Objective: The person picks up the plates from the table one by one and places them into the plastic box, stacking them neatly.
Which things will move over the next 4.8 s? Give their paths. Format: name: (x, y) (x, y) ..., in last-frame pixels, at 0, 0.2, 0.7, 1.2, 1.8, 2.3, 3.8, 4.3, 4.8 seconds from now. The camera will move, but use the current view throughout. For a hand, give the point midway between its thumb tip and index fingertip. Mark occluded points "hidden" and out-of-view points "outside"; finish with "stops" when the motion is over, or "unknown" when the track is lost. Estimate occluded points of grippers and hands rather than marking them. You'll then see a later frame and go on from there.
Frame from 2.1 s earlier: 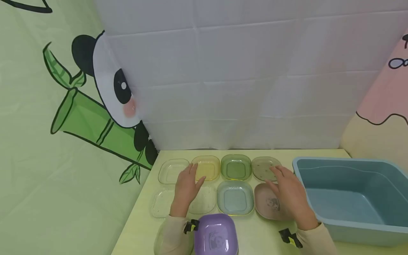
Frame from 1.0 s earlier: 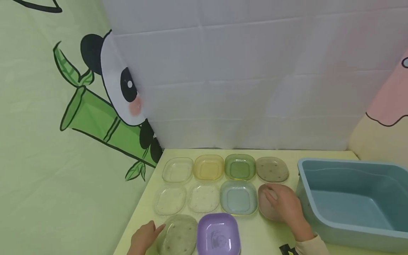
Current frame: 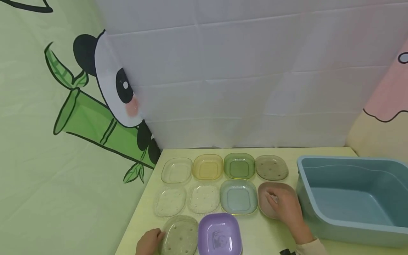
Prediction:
translucent smoky gray plate: (179, 237) (179, 237) (178, 235) (177, 219) (203, 191) (226, 183) (248, 195) stops
left hand: (158, 237) (158, 236) (156, 236) (155, 220) (180, 193) (201, 182) (222, 191) stops
right hand: (261, 193) (261, 194) (262, 195) (264, 195) (266, 195) (269, 191) (262, 198) (263, 199) (262, 194)

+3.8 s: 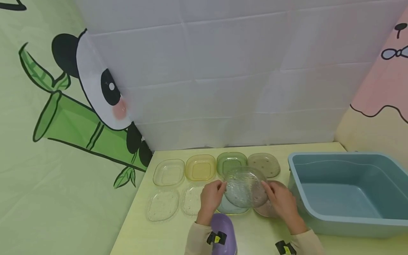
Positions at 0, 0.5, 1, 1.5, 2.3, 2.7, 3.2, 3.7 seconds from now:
translucent smoky gray plate: (246, 187) (246, 189) (245, 186) (247, 179) (259, 163) (260, 151) (265, 145) (300, 148)
left hand: (220, 186) (220, 187) (219, 186) (208, 187) (207, 194) (207, 196) (207, 199) (202, 204)
right hand: (259, 188) (261, 189) (259, 185) (263, 180) (278, 167) (280, 154) (287, 146) (320, 148)

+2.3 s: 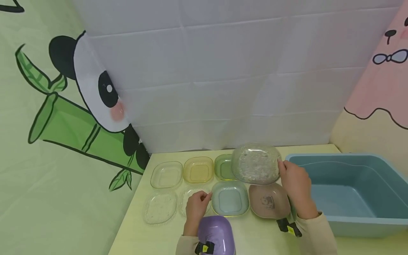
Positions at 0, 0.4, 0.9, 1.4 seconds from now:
translucent smoky gray plate: (256, 164) (257, 152) (262, 146) (296, 149)
left hand: (205, 196) (205, 198) (204, 201) (200, 206)
right hand: (274, 169) (277, 155) (284, 147) (316, 149)

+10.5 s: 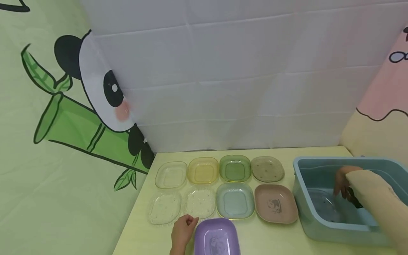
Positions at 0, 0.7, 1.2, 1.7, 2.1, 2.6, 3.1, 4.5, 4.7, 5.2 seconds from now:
left hand: (191, 220) (192, 219) (194, 219) (195, 219) (196, 219) (195, 218) (192, 217) (189, 239) stops
right hand: (331, 193) (339, 178) (340, 167) (331, 163) (318, 161) (309, 168) (305, 182) (298, 192) stops

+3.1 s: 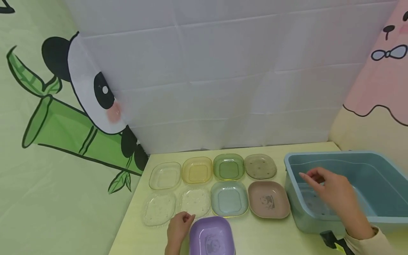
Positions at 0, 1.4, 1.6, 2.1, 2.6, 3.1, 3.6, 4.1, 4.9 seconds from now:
purple square panda plate: (212, 239) (212, 239) (212, 239) (211, 239) (210, 242) (206, 231) (204, 207) (213, 189) (228, 188)
left hand: (188, 217) (185, 239) (186, 238) (187, 238) (184, 240) (180, 227) (177, 205) (183, 188) (197, 184)
right hand: (296, 177) (289, 187) (289, 187) (289, 188) (290, 189) (290, 190) (288, 191) (287, 191) (279, 186)

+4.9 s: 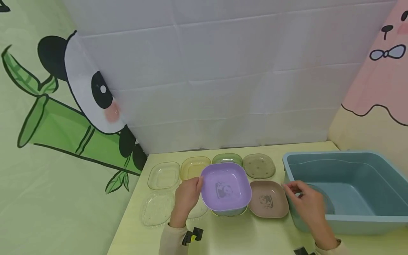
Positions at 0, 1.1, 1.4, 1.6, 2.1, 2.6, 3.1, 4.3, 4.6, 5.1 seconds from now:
purple square panda plate: (226, 187) (232, 192) (233, 193) (234, 193) (239, 187) (243, 184) (256, 172) (301, 164) (310, 167) (320, 170)
left hand: (195, 183) (202, 186) (203, 187) (203, 188) (205, 187) (201, 193) (202, 197) (201, 202) (197, 204) (195, 205)
right hand: (277, 186) (247, 186) (248, 187) (249, 187) (254, 182) (259, 178) (274, 167) (321, 161) (329, 165) (340, 168)

